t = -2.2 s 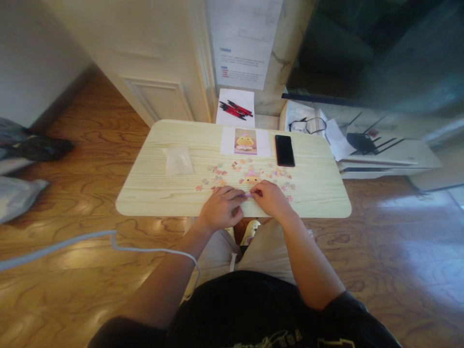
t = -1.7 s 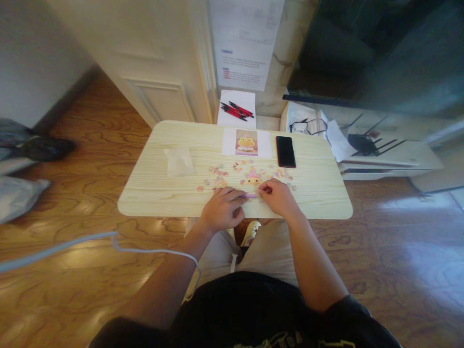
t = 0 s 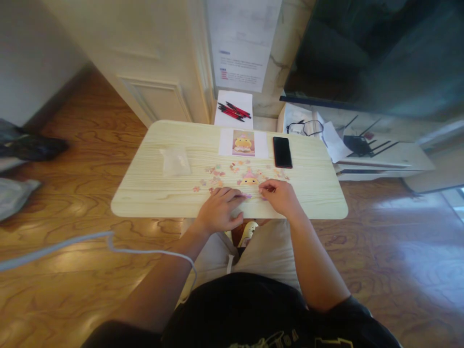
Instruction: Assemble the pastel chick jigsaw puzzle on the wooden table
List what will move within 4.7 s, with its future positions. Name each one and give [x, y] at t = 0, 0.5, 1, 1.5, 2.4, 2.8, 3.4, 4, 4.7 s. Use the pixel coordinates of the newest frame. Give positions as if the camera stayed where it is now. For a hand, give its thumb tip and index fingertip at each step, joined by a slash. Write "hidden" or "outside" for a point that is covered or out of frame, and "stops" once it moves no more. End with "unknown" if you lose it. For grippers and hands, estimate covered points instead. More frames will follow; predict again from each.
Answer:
small pink-purple puzzle piece: [260, 187] [252, 196] stops
left hand: [242, 214]/[249, 200] [241, 214]/[248, 200] [241, 214]/[248, 199] [241, 213]/[248, 199] [239, 219]/[247, 209] [239, 219]/[247, 208] [238, 219]/[246, 211] [237, 212]/[244, 202] [237, 197]/[241, 191]
right hand: [262, 189]/[260, 188] [255, 195]/[253, 196] [256, 194]/[256, 196] [266, 198]/[266, 197] [267, 197]/[265, 197] [265, 198]/[263, 198] [265, 200]/[264, 198] [285, 191]/[282, 190] [291, 190]/[288, 187]

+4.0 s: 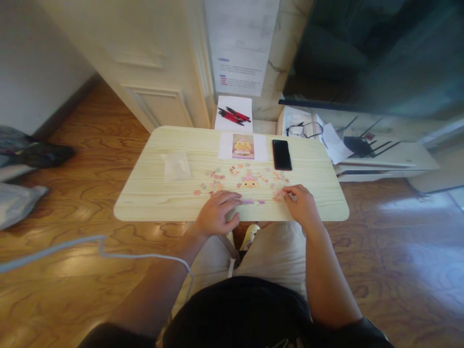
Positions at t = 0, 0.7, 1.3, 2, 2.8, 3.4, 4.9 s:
small lilac puzzle piece: hidden hidden hidden [248, 162] [257, 174] [258, 201] [256, 201]
left hand: [237, 215]/[244, 205] [237, 200]/[241, 194] [231, 204]/[235, 198] [230, 205]/[234, 200] [242, 221]/[249, 214] [247, 220]/[253, 214] [238, 218]/[244, 213]
right hand: [285, 193]/[282, 192] [292, 193]/[288, 189] [267, 194]/[263, 191] [250, 162]/[250, 164] [259, 175]/[257, 175] [262, 201]/[261, 202] [266, 199]/[262, 199]

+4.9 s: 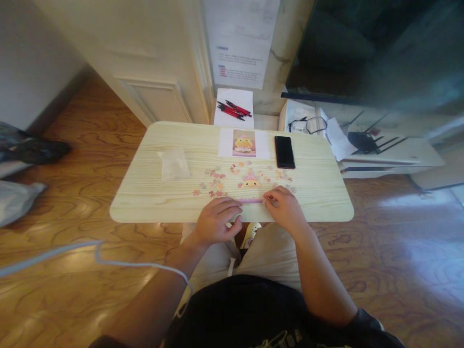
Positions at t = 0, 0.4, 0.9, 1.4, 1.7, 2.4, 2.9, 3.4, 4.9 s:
left hand: [239, 219]/[246, 214] [248, 229]/[254, 220] [248, 227]/[254, 217] [249, 227]/[254, 219] [249, 227]/[254, 219] [246, 227]/[251, 221] [247, 227]/[252, 220] [248, 228]/[253, 219] [250, 227]/[256, 220]
right hand: [268, 200]/[264, 199] [262, 218]/[251, 208] [271, 218]/[258, 211] [267, 220]/[255, 211] [266, 220]/[255, 214] [264, 220]/[252, 216] [264, 219]/[252, 216] [263, 220]/[252, 216] [268, 216]/[258, 213]

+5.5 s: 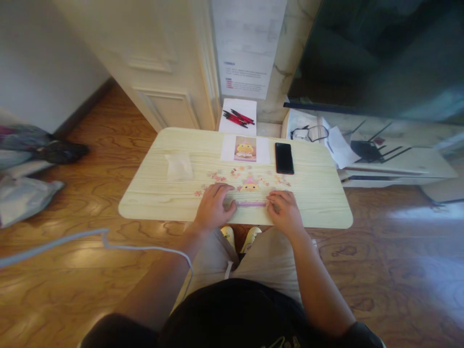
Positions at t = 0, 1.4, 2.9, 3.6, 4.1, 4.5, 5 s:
small pastel puzzle piece: hidden hidden hidden hidden hidden [250, 165] [263, 188]
left hand: [233, 201]/[234, 190] [202, 191]/[215, 189] [245, 217]/[250, 208] [244, 215]/[247, 206] [240, 215]/[245, 210] [237, 216]/[239, 218] [241, 221]/[248, 212]
right hand: [272, 203]/[266, 200] [242, 201]/[234, 192] [297, 195]/[290, 191] [291, 197]/[287, 195] [264, 180]/[259, 178] [250, 166]/[250, 167] [265, 189]/[263, 189]

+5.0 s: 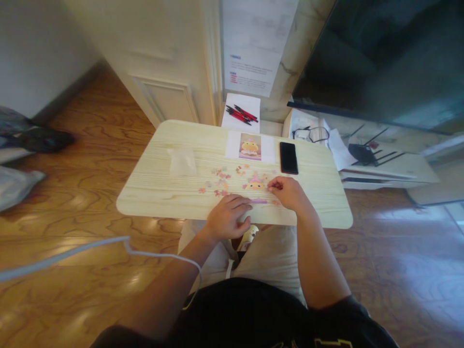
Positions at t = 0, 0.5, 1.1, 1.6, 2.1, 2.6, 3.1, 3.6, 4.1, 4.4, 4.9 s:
small pastel puzzle piece: [268, 187] [269, 192] [262, 201] [261, 202] [260, 201] [262, 201] [264, 201] stops
left hand: [248, 219]/[254, 211] [248, 218]/[254, 213] [249, 217]/[255, 210] [250, 222]/[258, 211] [251, 227]/[260, 212] [250, 228]/[259, 213] [249, 228]/[259, 214] [250, 228]/[261, 213] [257, 219]/[257, 199] [257, 219]/[258, 199] [255, 223]/[259, 207]
right hand: [271, 189]/[268, 188] [272, 195]/[267, 194] [264, 201]/[261, 201] [264, 203]/[261, 202] [264, 203]/[261, 202] [265, 203]/[262, 202] [267, 203]/[264, 198] [269, 202]/[270, 194] [274, 199]/[274, 194] [276, 198]/[273, 195] [275, 196]/[272, 194]

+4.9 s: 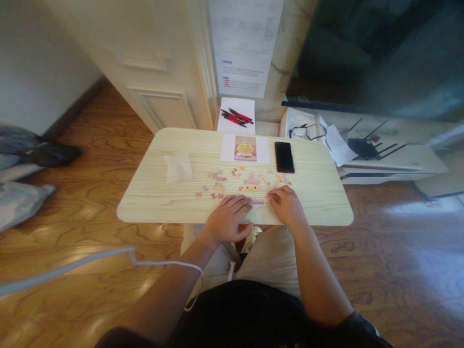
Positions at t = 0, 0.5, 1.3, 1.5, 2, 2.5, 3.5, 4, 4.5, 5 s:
left hand: [251, 224]/[255, 208] [250, 224]/[254, 209] [248, 228]/[256, 214] [249, 228]/[256, 213] [251, 227]/[257, 211] [251, 228]/[257, 212] [251, 226]/[256, 212] [216, 198]/[217, 191] [197, 199]/[195, 190] [196, 198]/[197, 195]
right hand: [271, 196]/[268, 194] [270, 196]/[268, 195] [271, 195]/[268, 193] [271, 195]/[268, 193] [277, 194]/[272, 192] [286, 196]/[279, 189] [279, 200]/[271, 195] [277, 198]/[269, 197] [227, 202]/[221, 198] [206, 202]/[200, 198]

